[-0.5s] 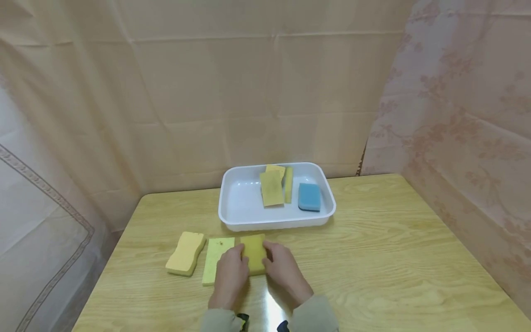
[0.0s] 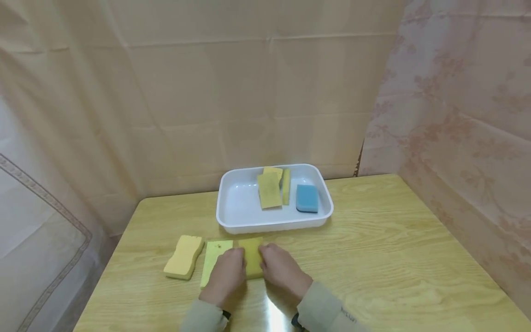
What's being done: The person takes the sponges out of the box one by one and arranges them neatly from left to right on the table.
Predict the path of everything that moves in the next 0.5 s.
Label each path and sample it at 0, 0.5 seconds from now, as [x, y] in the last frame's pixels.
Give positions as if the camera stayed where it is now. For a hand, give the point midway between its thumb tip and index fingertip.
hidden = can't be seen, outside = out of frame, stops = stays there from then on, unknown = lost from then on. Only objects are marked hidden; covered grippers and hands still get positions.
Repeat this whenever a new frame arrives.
left hand: [243, 263] [250, 250]
right hand: [262, 259] [265, 237]

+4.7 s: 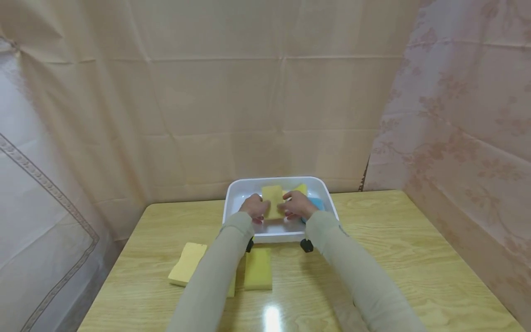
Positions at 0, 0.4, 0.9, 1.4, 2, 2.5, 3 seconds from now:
flat yellow rectangular sponge: [273, 202] [273, 201] [275, 202] [277, 202] [280, 199] [284, 196] [286, 195]
left hand: [267, 206] [266, 206] [268, 207] [270, 204] [273, 200] [277, 197] [280, 195]
right hand: [282, 203] [282, 203] [283, 203] [284, 202] [287, 199] [292, 197] [295, 195]

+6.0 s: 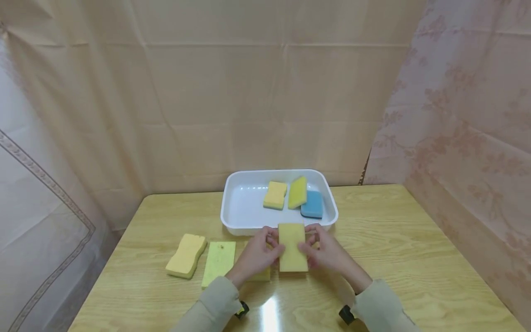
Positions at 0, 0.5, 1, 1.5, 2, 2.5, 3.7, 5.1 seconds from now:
flat yellow rectangular sponge: [292, 247] [292, 253] [290, 256] [288, 258] stops
left hand: [283, 242] [283, 249] [279, 250] [276, 254] [275, 258] [275, 259] [275, 247] [269, 202]
right hand: [301, 237] [301, 243] [299, 247] [297, 248] [296, 250] [296, 251] [296, 233] [291, 194]

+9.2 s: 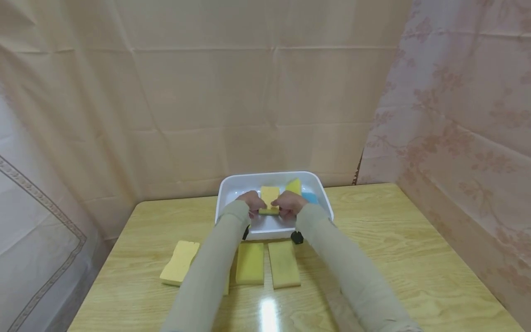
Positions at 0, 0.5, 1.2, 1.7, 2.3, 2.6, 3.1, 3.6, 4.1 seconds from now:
thick yellow wavy-edged sponge: [270, 199] [271, 198] [275, 196] [278, 196] [284, 199] [287, 204] [293, 211] [297, 221] [299, 230]
left hand: [263, 208] [263, 206] [269, 199] [274, 200] [279, 199] [282, 203] [286, 211] [290, 221] [291, 230]
right hand: [276, 208] [278, 203] [285, 200] [286, 196] [292, 197] [297, 200] [302, 207] [306, 216] [307, 224]

